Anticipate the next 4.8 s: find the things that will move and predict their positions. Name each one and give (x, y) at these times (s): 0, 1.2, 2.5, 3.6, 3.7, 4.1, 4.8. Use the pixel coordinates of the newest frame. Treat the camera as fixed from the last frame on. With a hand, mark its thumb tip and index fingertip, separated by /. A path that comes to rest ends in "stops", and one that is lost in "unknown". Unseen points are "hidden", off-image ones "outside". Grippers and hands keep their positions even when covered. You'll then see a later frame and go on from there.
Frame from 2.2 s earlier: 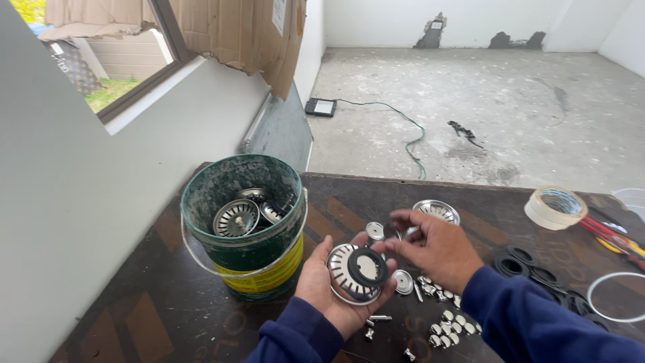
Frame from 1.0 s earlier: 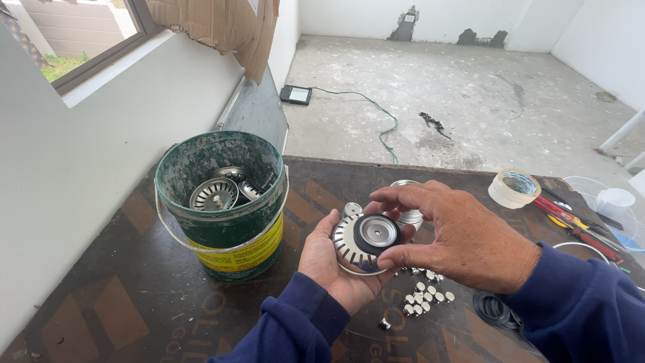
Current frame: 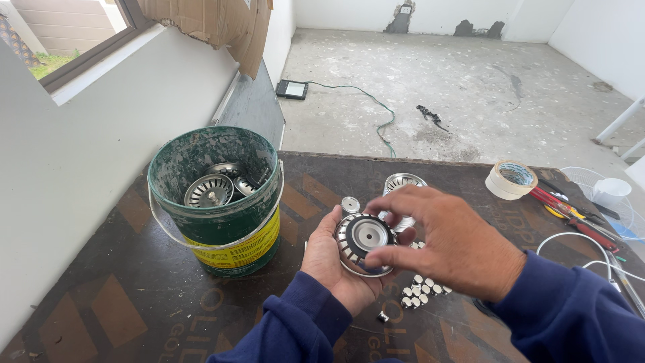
slotted steel strainer basket: (364, 245) (315, 231) (363, 255) (462, 266) (464, 266) (477, 286) (485, 284)
black rubber gasket ring: (368, 236) (316, 224) (363, 246) hidden hidden hidden hidden
round steel washer disc: (369, 236) (316, 224) (363, 243) hidden hidden hidden hidden
threaded steel pin: hidden hidden (366, 237) hidden hidden (473, 287) (484, 287)
left hand: (335, 214)/(385, 209) (283, 204)/(323, 192) (334, 222)/(382, 228) (470, 272)/(454, 263) (466, 271)/(454, 267) (432, 215)/(425, 211) (406, 297)/(397, 290)
right hand: (378, 259)/(375, 213) (388, 263)/(401, 263) (375, 247)/(363, 229) (450, 290)/(443, 276) (455, 297)/(449, 283) (480, 310)/(476, 294) (485, 308)/(480, 293)

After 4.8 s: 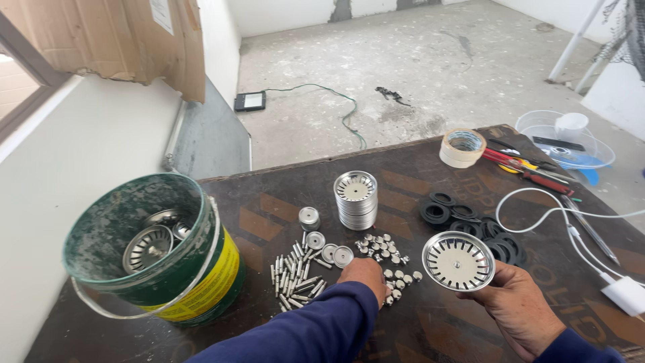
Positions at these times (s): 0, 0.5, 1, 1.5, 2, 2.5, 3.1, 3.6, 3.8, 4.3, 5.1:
slotted steel strainer basket: (458, 261) (422, 245) (365, 247) (353, 248) (351, 253) (357, 250) (361, 250) (368, 237) (358, 261) (344, 268) (344, 266)
black rubber gasket ring: hidden hidden hidden hidden hidden hidden (370, 253) (368, 257) (368, 258) (354, 260) (355, 255)
threaded steel pin: (458, 264) (423, 250) (370, 249) hidden hidden hidden hidden hidden hidden hidden hidden
left hand: (389, 291)/(379, 285) (338, 232)/(344, 240) (336, 237)/(337, 230) (339, 239)/(343, 241) (347, 252)/(346, 248) (355, 249)/(344, 249) (353, 223)/(353, 270) (363, 240)/(355, 242) (357, 256)/(358, 251) (343, 262)/(352, 254) (342, 255)/(353, 250)
right hand: (462, 284)/(455, 271) (429, 272)/(419, 258) (379, 271)/(366, 259) (368, 264)/(360, 265) (367, 269)/(360, 271) (372, 259)/(360, 262) (371, 265)/(374, 259) (379, 247)/(377, 258) (374, 256)/(374, 253) (354, 254)/(359, 255) (362, 241)/(373, 242)

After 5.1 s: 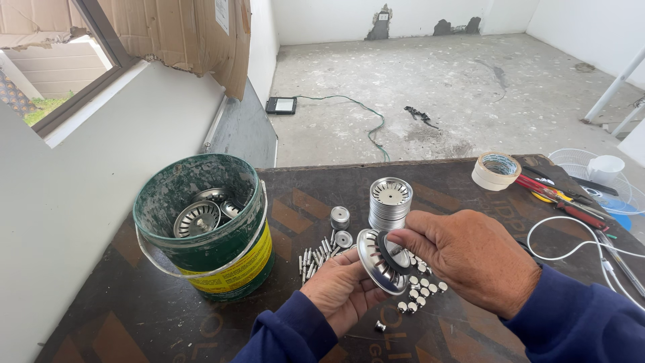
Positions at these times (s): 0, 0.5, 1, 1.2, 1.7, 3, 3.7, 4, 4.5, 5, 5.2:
slotted steel strainer basket: (381, 262) (378, 257) (381, 262) (380, 263) (381, 274) (398, 277) (304, 245) (273, 234) (228, 219) stops
black rubber gasket ring: (393, 253) (390, 250) (392, 257) (390, 259) (390, 269) hidden hidden hidden hidden hidden hidden
round steel washer disc: (397, 252) (394, 249) (396, 256) (393, 257) (393, 267) hidden hidden hidden hidden hidden hidden
slotted steel strainer basket: (390, 192) (390, 192) (390, 192) (390, 192) (390, 192) (390, 192) (390, 192) (390, 192) (390, 191) (368, 263) (339, 266)
left hand: (380, 252)/(389, 249) (376, 249)/(385, 247) (379, 253)/(388, 255) (378, 254)/(387, 258) (379, 272)/(373, 288) (398, 280)/(385, 273) (215, 204)/(201, 228) (220, 200)/(210, 227) (288, 179)/(286, 167) (354, 228)/(373, 228) (312, 235)/(343, 237)
right hand: (404, 239)/(412, 243) (399, 244)/(405, 233) (404, 244)/(406, 251) (396, 256)/(397, 252) (403, 273)/(398, 258) (407, 267)/(410, 293) (425, 255)/(425, 247) (401, 215)/(395, 200) (401, 199)/(399, 195) (399, 259)/(392, 271) (447, 256)/(448, 255)

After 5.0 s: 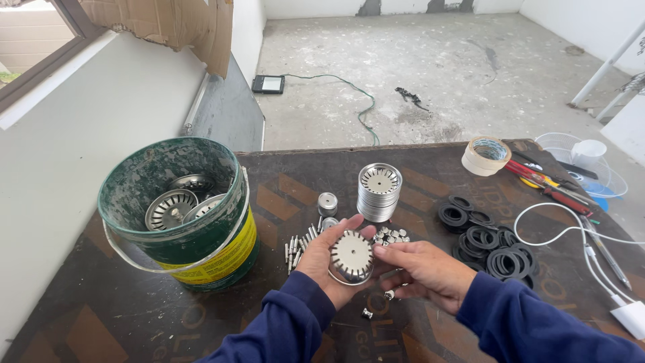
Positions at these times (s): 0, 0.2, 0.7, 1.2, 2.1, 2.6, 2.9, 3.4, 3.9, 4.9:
slotted steel strainer basket: (352, 256) (322, 259) (333, 267) (337, 267) (353, 248) (324, 248) (294, 248) (298, 240) (327, 239) (337, 245)
black rubber gasket ring: hidden hidden hidden (451, 211) (358, 241) (328, 242) (298, 245) (302, 240) (331, 238) (340, 241)
round steel washer disc: (357, 248) (357, 248) (357, 248) (357, 248) hidden hidden (360, 245) (360, 231) (331, 225) (340, 240)
left hand: (339, 219)/(359, 219) (296, 225)/(328, 228) (297, 234)/(342, 235) (303, 237)/(344, 237) (324, 219)/(370, 212) (298, 224)/(333, 209) (267, 227)/(299, 212) (270, 221)/(303, 208) (299, 213)/(335, 202) (317, 214)/(354, 210)
right hand: (384, 250)/(377, 261) (432, 246)/(433, 244) (451, 238)/(453, 222) (444, 224)/(450, 217) (357, 269)/(351, 220) (375, 221)/(375, 209) (366, 249)/(360, 229) (364, 228)/(366, 222) (341, 212)/(345, 218) (344, 261)/(333, 215)

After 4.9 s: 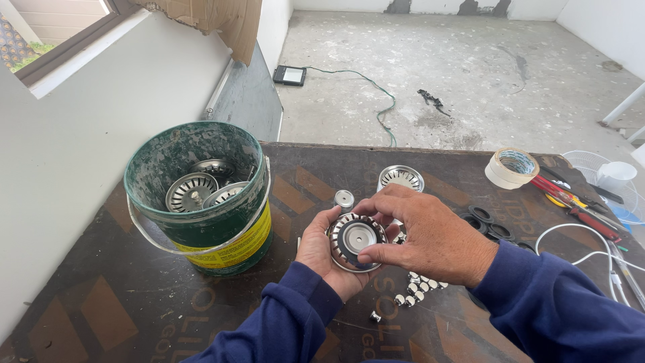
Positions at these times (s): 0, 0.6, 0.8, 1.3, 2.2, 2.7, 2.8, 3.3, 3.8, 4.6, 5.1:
slotted steel strainer basket: (357, 243) (360, 243) (360, 243) (312, 248) (330, 228) (358, 238) (362, 240) (370, 249) (366, 252) (477, 247) (451, 227)
black rubber gasket ring: (358, 239) (360, 237) (361, 237) (311, 242) (330, 222) (358, 232) (362, 234) (371, 243) (373, 248) hidden hidden
round steel washer disc: (359, 238) (361, 236) (362, 236) (311, 241) (330, 220) (359, 231) (363, 233) (371, 241) (375, 247) hidden hidden
threaded steel pin: hidden hidden hidden hidden hidden (379, 223) (376, 224) (378, 238) (422, 242) (469, 247) (445, 230)
left hand: (336, 209)/(373, 209) (339, 211)/(374, 211) (341, 211)/(374, 212) (293, 218)/(318, 209) (309, 198)/(336, 190) (340, 204)/(370, 201) (343, 206)/(375, 204) (349, 214)/(386, 220) (342, 218)/(380, 215) (453, 191)/(446, 170) (428, 242)/(434, 230)
right hand: (362, 260)/(354, 212) (363, 253)/(357, 215) (362, 252)/(358, 215) (371, 236)/(369, 228) (374, 271)/(378, 267) (389, 223)/(379, 219) (385, 223)/(373, 216) (379, 243)/(366, 215) (376, 250)/(384, 236) (468, 266)/(465, 256) (442, 253)/(435, 241)

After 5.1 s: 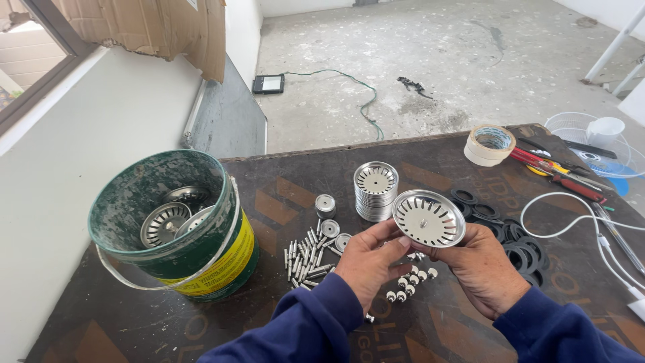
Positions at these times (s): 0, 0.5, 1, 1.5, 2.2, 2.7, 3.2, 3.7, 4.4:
slotted steel strainer basket: (428, 219) (398, 197) (375, 197) (363, 206) (347, 221) (355, 226) (378, 230) stops
threaded steel pin: (423, 223) (395, 200) (372, 203) (360, 213) (343, 227) (350, 231) (368, 232) hidden hidden
left hand: (406, 238)/(412, 225) (392, 218)/(396, 205) (366, 215)/(377, 207) (341, 223)/(354, 219) (330, 232)/(345, 233) (333, 237)/(346, 238) (350, 234)/(362, 240) (359, 237)/(369, 245) (355, 236)/(366, 243)
right hand: (424, 246)/(416, 235) (399, 232)/(397, 215) (410, 195)/(401, 134) (356, 267)/(341, 187) (421, 309)/(412, 290) (413, 284)/(408, 266) (381, 240)/(364, 223) (376, 242)/(383, 225) (378, 250)/(377, 218)

